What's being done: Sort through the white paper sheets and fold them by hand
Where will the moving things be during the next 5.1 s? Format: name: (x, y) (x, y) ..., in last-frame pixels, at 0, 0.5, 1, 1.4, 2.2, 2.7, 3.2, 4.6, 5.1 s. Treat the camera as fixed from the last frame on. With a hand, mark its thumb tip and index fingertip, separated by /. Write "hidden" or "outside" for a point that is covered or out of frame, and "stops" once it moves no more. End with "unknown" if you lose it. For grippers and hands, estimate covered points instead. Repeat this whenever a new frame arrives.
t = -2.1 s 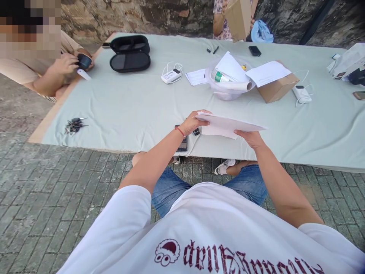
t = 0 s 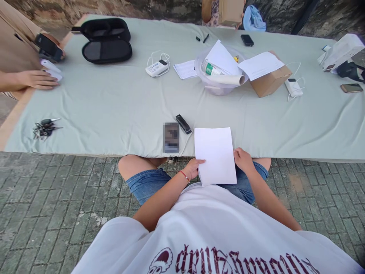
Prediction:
right hand: (234, 150)/(233, 153) (215, 130)/(213, 128) (206, 128)/(200, 126) (204, 130)/(197, 128) (199, 130)/(197, 130) (202, 126)/(201, 127) (242, 162)/(239, 164) (227, 162)/(223, 162) (230, 160)/(227, 160)

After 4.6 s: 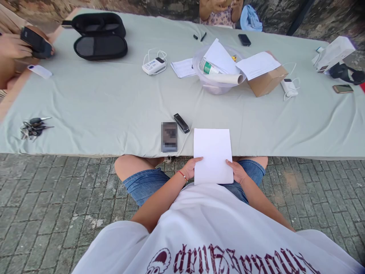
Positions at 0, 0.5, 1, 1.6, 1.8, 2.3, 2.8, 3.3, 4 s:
stack of white paper sheets: (213, 155) (216, 153) (217, 154) (216, 148) (216, 148) (215, 150) (215, 150) (218, 150) (219, 150)
left hand: (204, 159)/(208, 160) (203, 155)/(205, 156) (201, 146)/(203, 146) (194, 141)/(197, 140) (193, 142)/(198, 140) (192, 142)/(189, 129) (192, 136)/(191, 130) (192, 128)/(194, 128) (200, 131)/(197, 124)
right hand: (226, 161)/(222, 162) (229, 158)/(226, 159) (231, 154)/(227, 154) (234, 152)/(228, 149) (234, 153)/(228, 150) (235, 155)/(228, 153) stops

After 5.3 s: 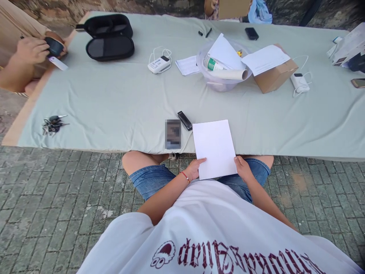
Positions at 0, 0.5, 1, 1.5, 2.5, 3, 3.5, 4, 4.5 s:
stack of white paper sheets: (215, 148) (214, 147) (218, 148) (220, 150) stops
left hand: (207, 160)/(209, 159) (204, 153)/(208, 154) (206, 151)/(209, 155) (208, 153)/(212, 156) (197, 140)/(197, 134) (195, 138)/(196, 135) stops
right hand: (234, 157)/(232, 162) (235, 158)/(235, 162) (239, 162)/(240, 167) (241, 160)/(241, 165) (249, 159)/(248, 162) (246, 155)/(244, 159) (246, 155)/(243, 158) (244, 156)/(241, 158) (244, 160)/(239, 158)

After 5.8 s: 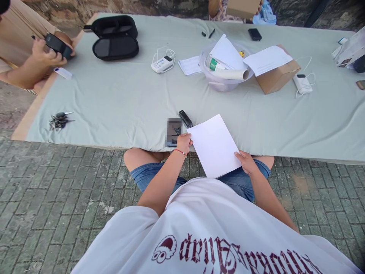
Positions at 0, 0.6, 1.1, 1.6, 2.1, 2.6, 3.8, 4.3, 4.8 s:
right hand: (234, 152)/(230, 153) (240, 155)/(235, 153) (241, 155)/(236, 155) (242, 154)/(237, 153) (239, 151)/(235, 151) (237, 147)/(235, 148) (240, 150)/(237, 151) stops

